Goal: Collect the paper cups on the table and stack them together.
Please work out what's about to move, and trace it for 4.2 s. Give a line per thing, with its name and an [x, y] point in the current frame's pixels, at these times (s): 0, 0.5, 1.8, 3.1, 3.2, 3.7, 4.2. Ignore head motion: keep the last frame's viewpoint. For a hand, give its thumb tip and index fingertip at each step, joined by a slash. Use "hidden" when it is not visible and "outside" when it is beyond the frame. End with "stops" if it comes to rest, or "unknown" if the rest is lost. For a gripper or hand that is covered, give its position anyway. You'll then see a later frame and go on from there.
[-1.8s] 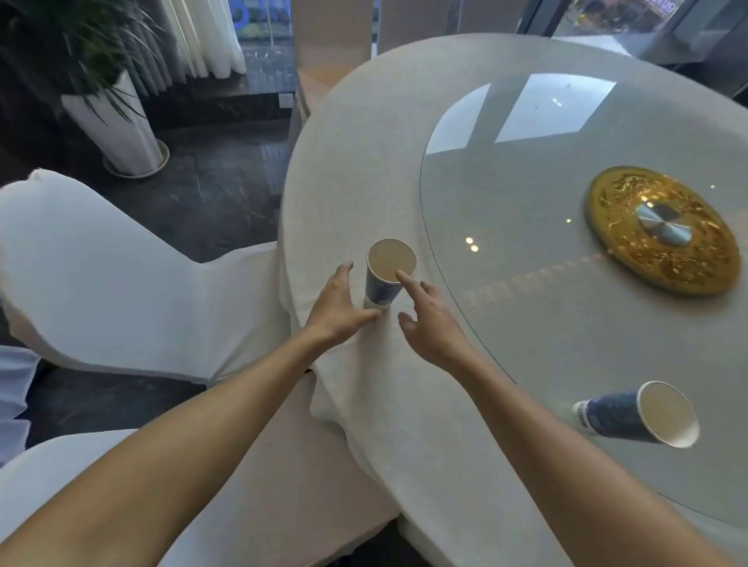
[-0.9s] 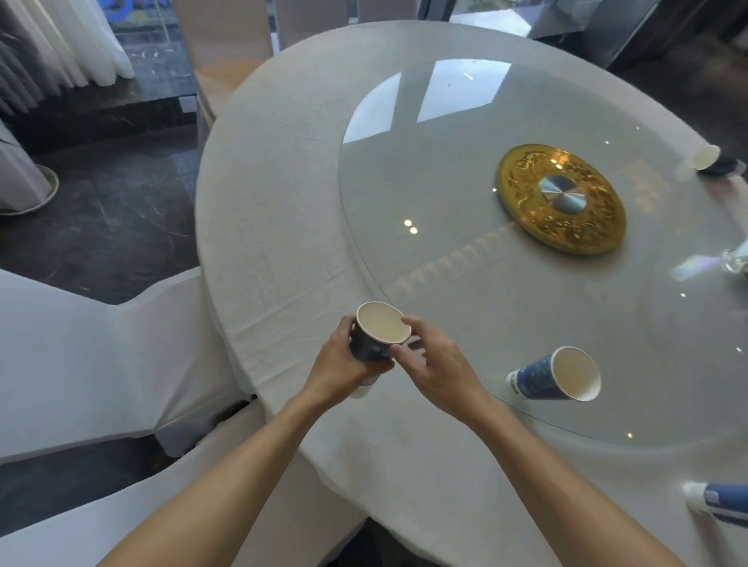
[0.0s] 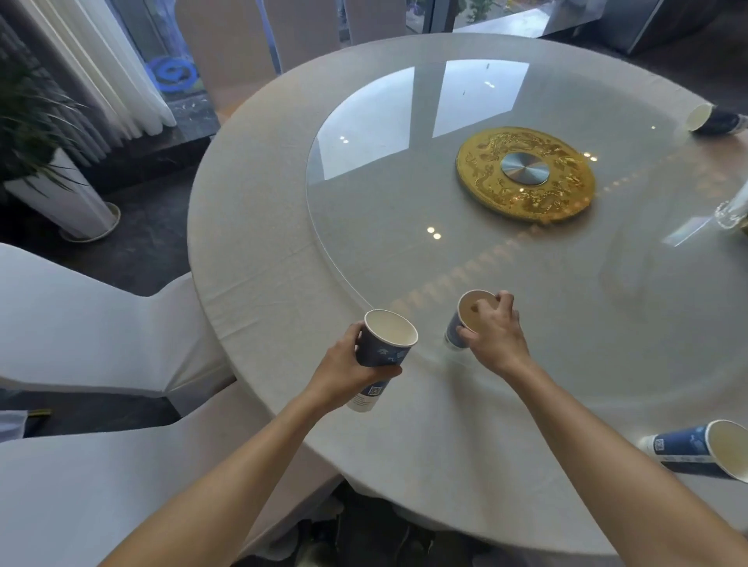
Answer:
blue paper cup: [381, 353] [416, 381] [629, 501] outside outside outside outside
blue paper cup: [469, 319] [492, 314] [580, 444] hidden hidden hidden hidden
blue paper cup: [699, 450] [699, 450] [699, 450] outside outside outside outside
left hand: [397, 372]/[379, 333] [425, 412]/[413, 360] [634, 527]/[621, 469] outside outside outside outside
right hand: [461, 330]/[478, 316] [512, 323]/[542, 301] [694, 466]/[732, 416] outside outside outside outside

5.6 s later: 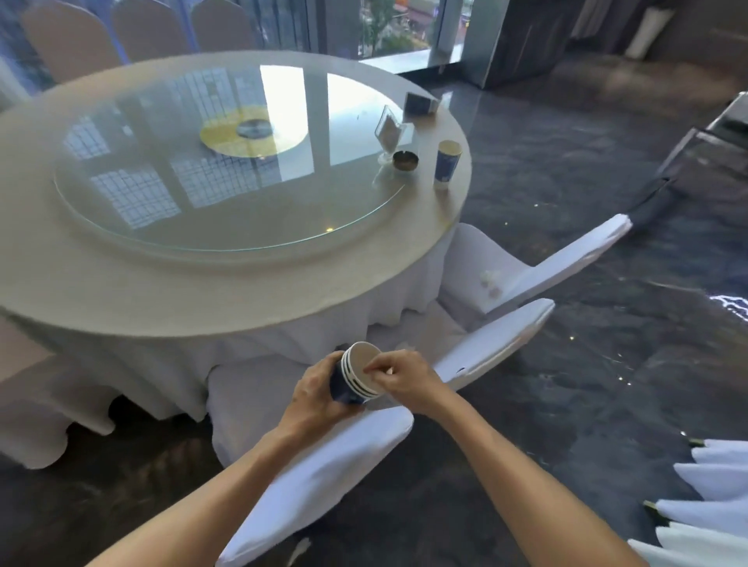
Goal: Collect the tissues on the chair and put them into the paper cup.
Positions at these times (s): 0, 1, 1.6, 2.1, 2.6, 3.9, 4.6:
blue paper cup: [347, 380] [377, 315] [379, 339] [391, 346] [442, 285] [515, 231] [488, 255]
blue paper cup: [363, 366] [376, 307] [377, 332] [388, 341] [440, 279] [512, 227] [484, 252]
crumpled white tissue: [402, 354] [402, 354] [402, 354] [421, 363] [452, 257] hidden hidden
left hand: [366, 407]/[352, 358] [394, 321]/[365, 307] [393, 343]/[364, 332] [406, 349]/[377, 338] [457, 293]/[430, 274] [531, 238]/[505, 221] [503, 258]/[474, 248]
right hand: [374, 374]/[365, 375] [413, 304]/[402, 289] [408, 347]/[390, 339] [424, 353]/[419, 356] [455, 255]/[455, 253] [526, 216]/[526, 235] [511, 246]/[500, 242]

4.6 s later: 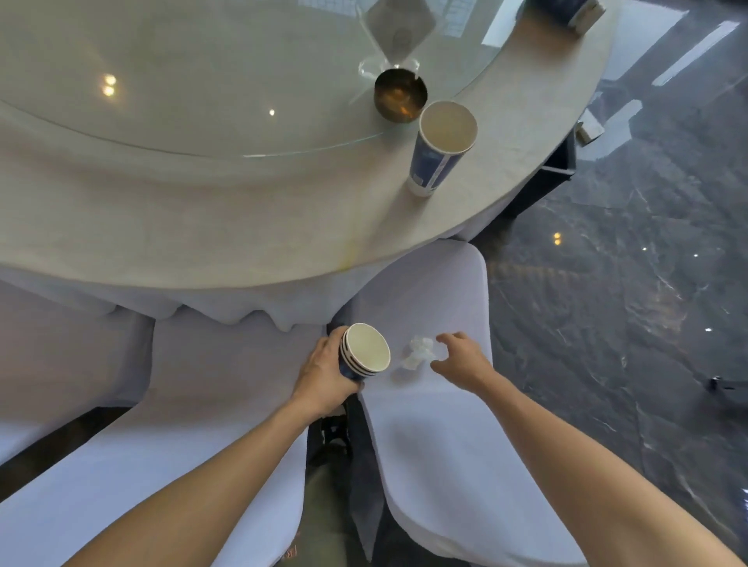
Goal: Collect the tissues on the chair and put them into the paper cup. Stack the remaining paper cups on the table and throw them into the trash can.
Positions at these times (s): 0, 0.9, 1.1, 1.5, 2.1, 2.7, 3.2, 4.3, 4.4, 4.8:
blue paper cup: [356, 360] [380, 350] [391, 348] [427, 313] [442, 322] [517, 380] [659, 396] [524, 247] [511, 244] [489, 237]
blue paper cup: [367, 347] [388, 341] [399, 337] [439, 298] [456, 300] [541, 352] [667, 356] [503, 215] [485, 209] [453, 200]
crumpled white tissue: [420, 352] [428, 345] [430, 343] [459, 266] [459, 308] [563, 336] [651, 360] [504, 222] [486, 216] [457, 209]
left hand: [369, 385]/[354, 329] [387, 372]/[374, 331] [398, 370]/[385, 324] [443, 338]/[425, 278] [469, 353]/[441, 285] [553, 414]/[517, 345] [710, 412]/[631, 355] [548, 236]/[490, 235] [533, 225]/[471, 230] [507, 216]/[445, 229]
right hand: [433, 363]/[439, 339] [425, 364]/[417, 359] [437, 340]/[431, 337] [464, 271]/[473, 264] [480, 317]/[483, 332] [572, 393]/[579, 431] [726, 408]/[690, 390] [564, 180]/[551, 125] [532, 174]/[524, 106] [452, 171]/[449, 99]

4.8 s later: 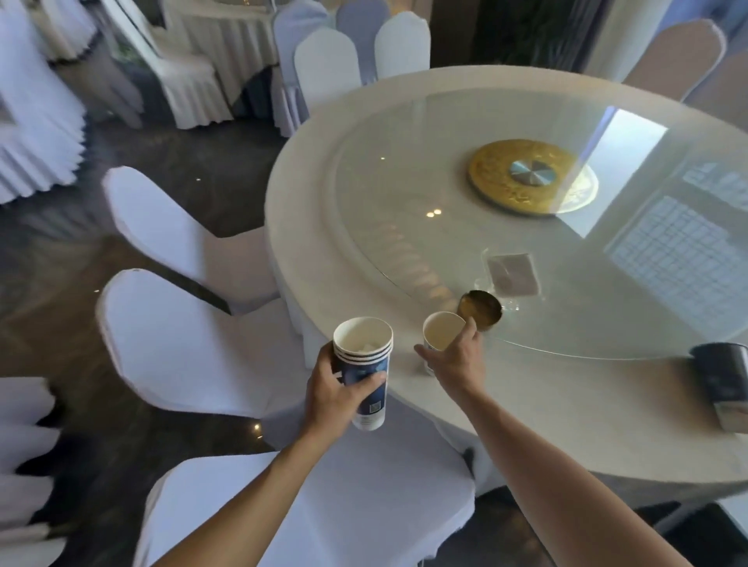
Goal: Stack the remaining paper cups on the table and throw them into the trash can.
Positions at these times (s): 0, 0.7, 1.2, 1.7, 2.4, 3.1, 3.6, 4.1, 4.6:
blue paper cup: [363, 378] [550, 320] [741, 440] outside [745, 340] outside outside outside outside
blue paper cup: [363, 336] [542, 276] outside outside outside outside outside outside hidden
blue paper cup: [441, 338] [533, 404] [677, 474] [726, 485] [694, 378] outside hidden hidden hidden
blue paper cup: [723, 383] [723, 383] [723, 383] [723, 383] [725, 371] outside outside outside hidden
crumpled white tissue: [366, 346] [559, 384] outside outside outside outside outside outside outside
left hand: [381, 378]/[350, 347] [591, 334]/[529, 293] outside/[719, 397] outside outside/[724, 317] outside outside outside outside
right hand: [416, 348]/[466, 320] [538, 413]/[572, 374] [726, 473]/outside outside [724, 388]/[740, 388] outside outside outside outside

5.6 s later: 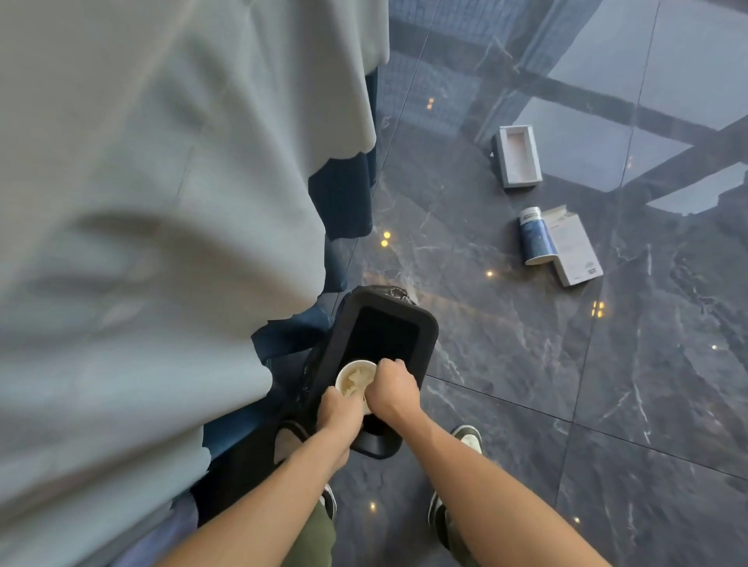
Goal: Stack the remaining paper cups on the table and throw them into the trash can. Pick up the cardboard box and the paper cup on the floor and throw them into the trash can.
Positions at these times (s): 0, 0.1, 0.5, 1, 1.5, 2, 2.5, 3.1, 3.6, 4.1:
blue paper cup: [356, 382] [355, 379] [354, 382] [386, 394] [386, 394] hidden hidden hidden hidden hidden
left hand: [357, 395]/[354, 395] [353, 399]/[352, 397] [338, 409]/[342, 402] [438, 412]/[411, 376] outside outside outside [603, 164]/[569, 144] [526, 176]/[499, 172] [509, 179]/[496, 181]
right hand: [380, 384]/[378, 378] [379, 386]/[378, 379] [373, 395]/[373, 387] [535, 409]/[511, 399] outside outside outside [629, 188]/[644, 170] [560, 230]/[578, 222] [575, 206]/[583, 208]

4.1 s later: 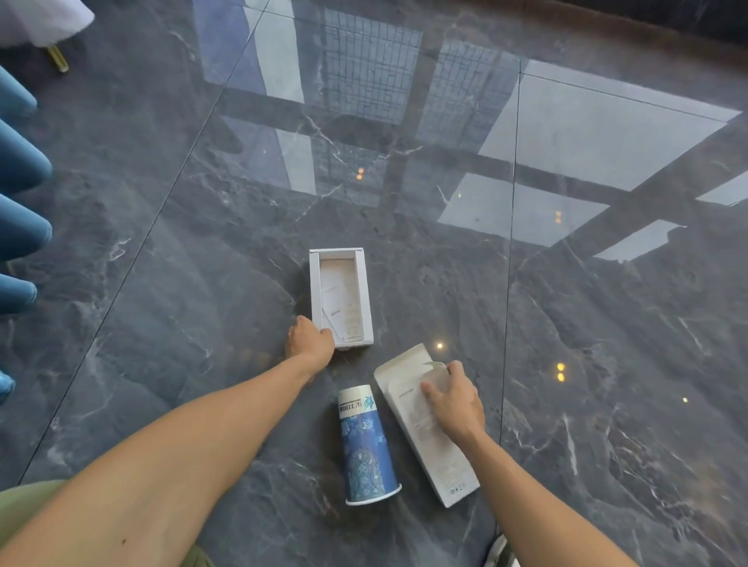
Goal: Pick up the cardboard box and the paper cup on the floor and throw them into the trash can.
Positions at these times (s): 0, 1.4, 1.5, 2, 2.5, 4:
blue paper cup: [366, 447] [366, 447] [366, 447] [386, 404] [441, 353] hidden
white cardboard box tray: [341, 297] [298, 314] [296, 320] [292, 306] hidden hidden
flat white cardboard box: [427, 423] [335, 304] [332, 307] [330, 299] [347, 294] hidden
left hand: [321, 331]/[307, 330] [327, 310]/[326, 309] [325, 312]/[325, 310] [325, 310]/[312, 310] [332, 304]/[345, 305] unknown
right hand: [429, 376]/[444, 375] [373, 373]/[381, 372] [353, 416]/[375, 408] [375, 375]/[381, 379] [433, 300]/[425, 335] unknown

